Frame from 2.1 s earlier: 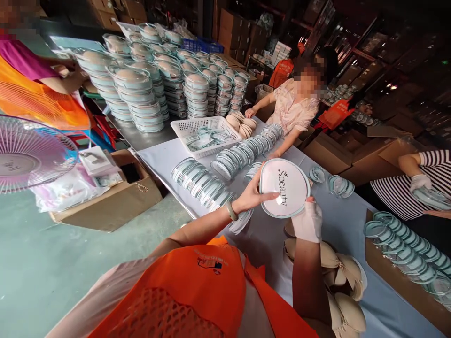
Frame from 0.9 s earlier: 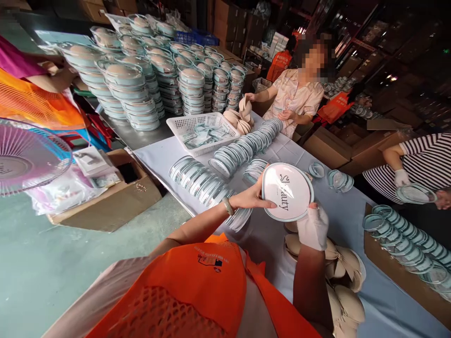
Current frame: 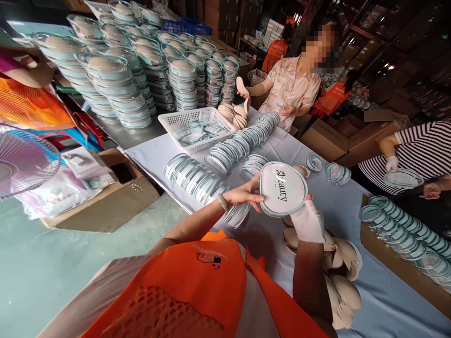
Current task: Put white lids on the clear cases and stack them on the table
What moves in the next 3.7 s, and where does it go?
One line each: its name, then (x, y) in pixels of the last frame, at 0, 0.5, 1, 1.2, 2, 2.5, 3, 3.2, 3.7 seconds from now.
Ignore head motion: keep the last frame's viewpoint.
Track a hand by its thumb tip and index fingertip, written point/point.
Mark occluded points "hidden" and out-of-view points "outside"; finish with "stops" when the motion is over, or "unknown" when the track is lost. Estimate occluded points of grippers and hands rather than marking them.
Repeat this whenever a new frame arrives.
clear round case with white lid: (283, 189) (280, 192) (282, 207) (279, 214) (263, 221) (258, 201) (241, 177) (233, 172) (232, 172)
left hand: (266, 201)/(268, 167) (264, 206)/(268, 169) (266, 219)/(271, 180) (266, 223)/(270, 187) (257, 194)/(259, 198) (246, 200)/(246, 189) (219, 181)/(223, 175) (211, 177)/(215, 172) (210, 176)/(215, 169)
right hand: (308, 192)/(298, 186) (307, 196)/(294, 190) (304, 216)/(292, 209) (302, 225)/(292, 219) (289, 221)/(280, 212) (271, 205)/(273, 204) (251, 189)/(252, 188) (243, 184)/(245, 181) (242, 182)/(243, 178)

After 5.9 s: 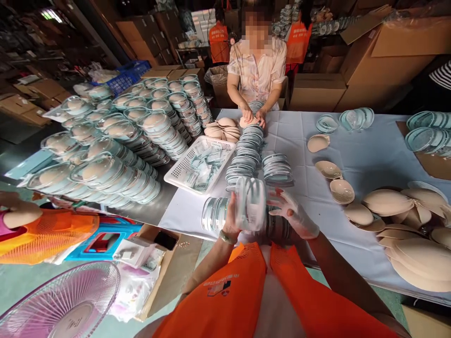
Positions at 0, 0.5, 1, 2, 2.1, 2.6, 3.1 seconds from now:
clear round case with white lid: (250, 204) (273, 200) (272, 201) (274, 191) (282, 184) stops
clear round case with white lid: hidden hidden hidden hidden hidden (296, 224) (306, 218)
right hand: (284, 210)/(273, 188) (285, 193)/(280, 188) unknown

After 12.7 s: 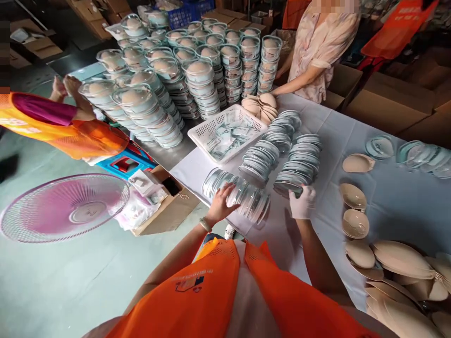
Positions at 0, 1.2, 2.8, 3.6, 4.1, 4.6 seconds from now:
clear round case with white lid: (263, 210) (259, 220) (284, 210) (285, 201) hidden hidden
clear round case with white lid: hidden hidden (249, 202) (261, 210) (265, 220) (258, 192)
row of clear teal-rimmed cases: (233, 194) (233, 194) (233, 194) (237, 195) (212, 193) (212, 193)
right hand: (286, 192)/(295, 184) (286, 213)/(264, 207) (293, 216)/(294, 210) (268, 216)/(272, 204) (283, 226)/(292, 214) (274, 202)/(274, 196)

